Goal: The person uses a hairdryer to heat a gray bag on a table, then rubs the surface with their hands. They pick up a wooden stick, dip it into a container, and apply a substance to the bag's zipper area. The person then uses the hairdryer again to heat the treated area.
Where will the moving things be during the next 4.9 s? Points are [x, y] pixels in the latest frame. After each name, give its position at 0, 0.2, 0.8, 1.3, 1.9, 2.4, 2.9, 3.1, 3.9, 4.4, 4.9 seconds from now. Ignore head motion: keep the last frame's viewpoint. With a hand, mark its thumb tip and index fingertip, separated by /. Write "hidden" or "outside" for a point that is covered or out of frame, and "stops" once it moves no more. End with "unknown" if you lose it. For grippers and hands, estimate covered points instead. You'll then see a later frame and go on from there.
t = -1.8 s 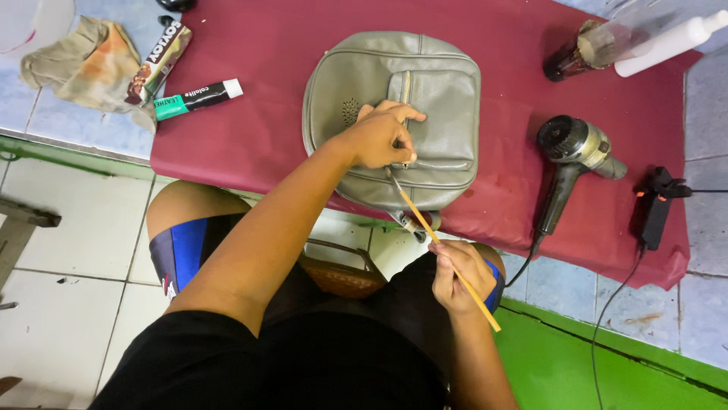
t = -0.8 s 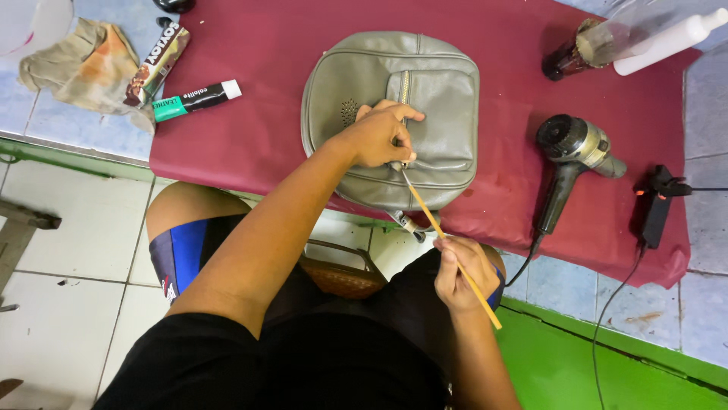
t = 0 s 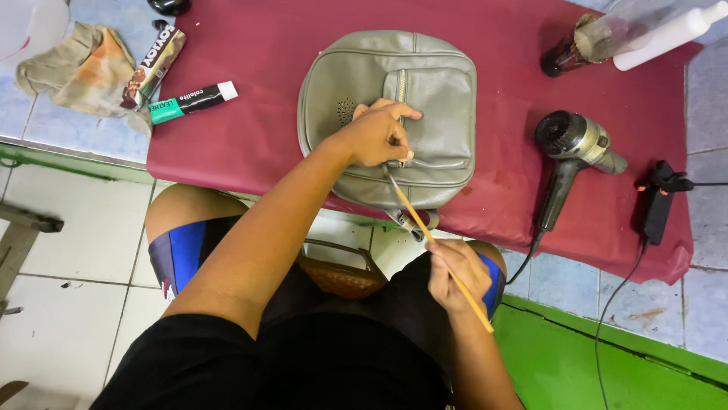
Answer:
wooden-handled paintbrush: [438, 249] [442, 246] [437, 246] [460, 248] [508, 256] [499, 263] [473, 263] [480, 259] [490, 255] [538, 256] [562, 252]
right hand: [437, 252]/[428, 247] [438, 248]/[429, 245] [433, 250]/[422, 246] [456, 251]/[444, 248] [503, 253]/[489, 250] [497, 265]/[484, 260] [475, 262]/[463, 260] [473, 260]/[461, 257] [472, 248]/[458, 244] [511, 247]/[496, 242] [540, 243]/[526, 237]

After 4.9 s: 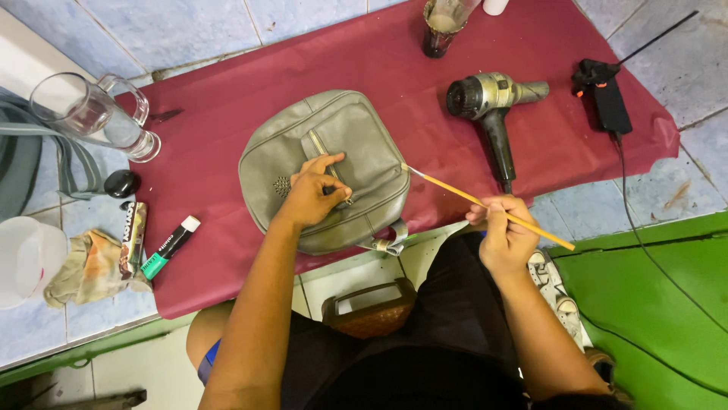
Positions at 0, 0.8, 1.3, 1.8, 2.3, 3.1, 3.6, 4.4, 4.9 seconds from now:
wooden-handled paintbrush: [488, 207] [535, 227] [525, 270] [602, 148] outside [485, 3] stops
worn black hairdryer: [489, 104] [489, 104] [489, 104] [489, 104] [489, 104] [489, 104] [489, 104] [509, 113] [496, 233]
left hand: [347, 194]/[350, 194] [347, 193]/[349, 193] [344, 174]/[350, 186] [261, 317]/[262, 306] [278, 375]/[277, 358] [286, 388]/[251, 377] [289, 360]/[253, 346] [277, 333]/[263, 316] [309, 315]/[297, 303]
right hand: [493, 202]/[480, 203] [550, 221]/[535, 220] [550, 255]/[537, 251] [611, 142]/[597, 140] outside [498, 85]/[533, 57] [468, 205]/[464, 210] [498, 159]/[518, 156] [475, 289]/[472, 282]

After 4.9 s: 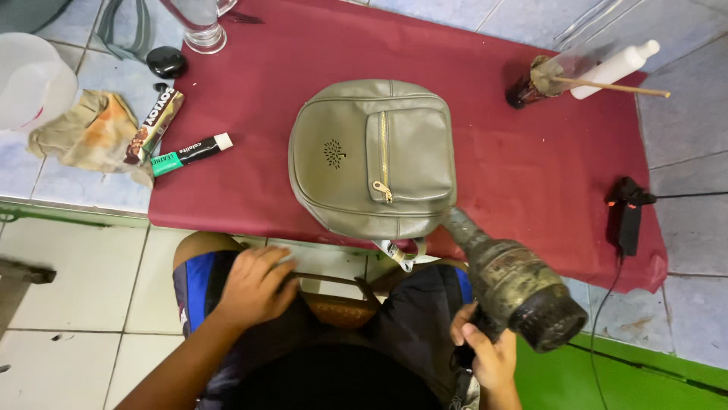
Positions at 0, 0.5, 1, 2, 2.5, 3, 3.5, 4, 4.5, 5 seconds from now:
worn black hairdryer: [514, 287] [480, 283] [439, 281] [460, 252] [449, 259] [473, 268] [482, 273] [435, 278] [436, 267] [460, 263]
left hand: [297, 279]/[293, 263] [351, 206]/[340, 164] [352, 209]/[339, 163] [347, 208]/[329, 152] [347, 209]/[328, 156] [347, 204]/[326, 154] [348, 209]/[328, 160] [337, 199]/[326, 161] stops
right hand: [466, 326]/[464, 318] [438, 326]/[437, 329] [410, 325]/[408, 321] [432, 296]/[432, 302] [430, 317]/[438, 291] [445, 315]/[445, 317] [447, 321]/[448, 320] [420, 331]/[425, 312] [422, 319]/[424, 313] [435, 315]/[441, 310]

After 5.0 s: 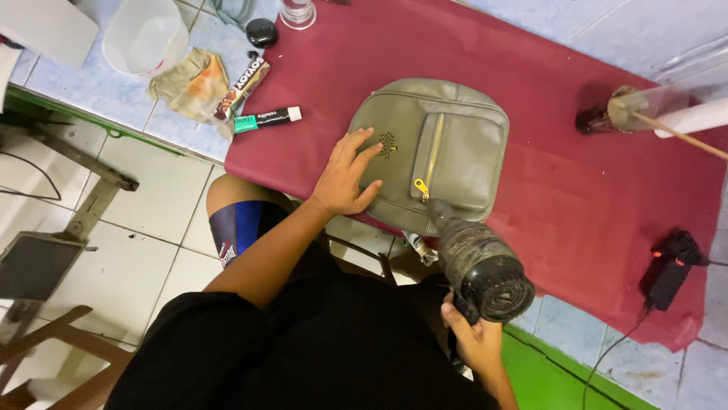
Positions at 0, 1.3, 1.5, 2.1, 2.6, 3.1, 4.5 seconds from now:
worn black hairdryer: [480, 266] [486, 272] [469, 272] [498, 280] [520, 291] [451, 275] [513, 295]
left hand: [379, 181]/[379, 147] [381, 179]/[377, 142] [379, 190]/[381, 143] [380, 197]/[384, 142] [378, 194]/[382, 143] [375, 185]/[381, 135] [391, 184]/[392, 137]
right hand: [445, 305]/[451, 303] [451, 307]/[451, 312] [443, 309]/[444, 305] [462, 316]/[463, 308] [473, 318]/[473, 314] [425, 311]/[442, 290] [474, 319]/[477, 314]

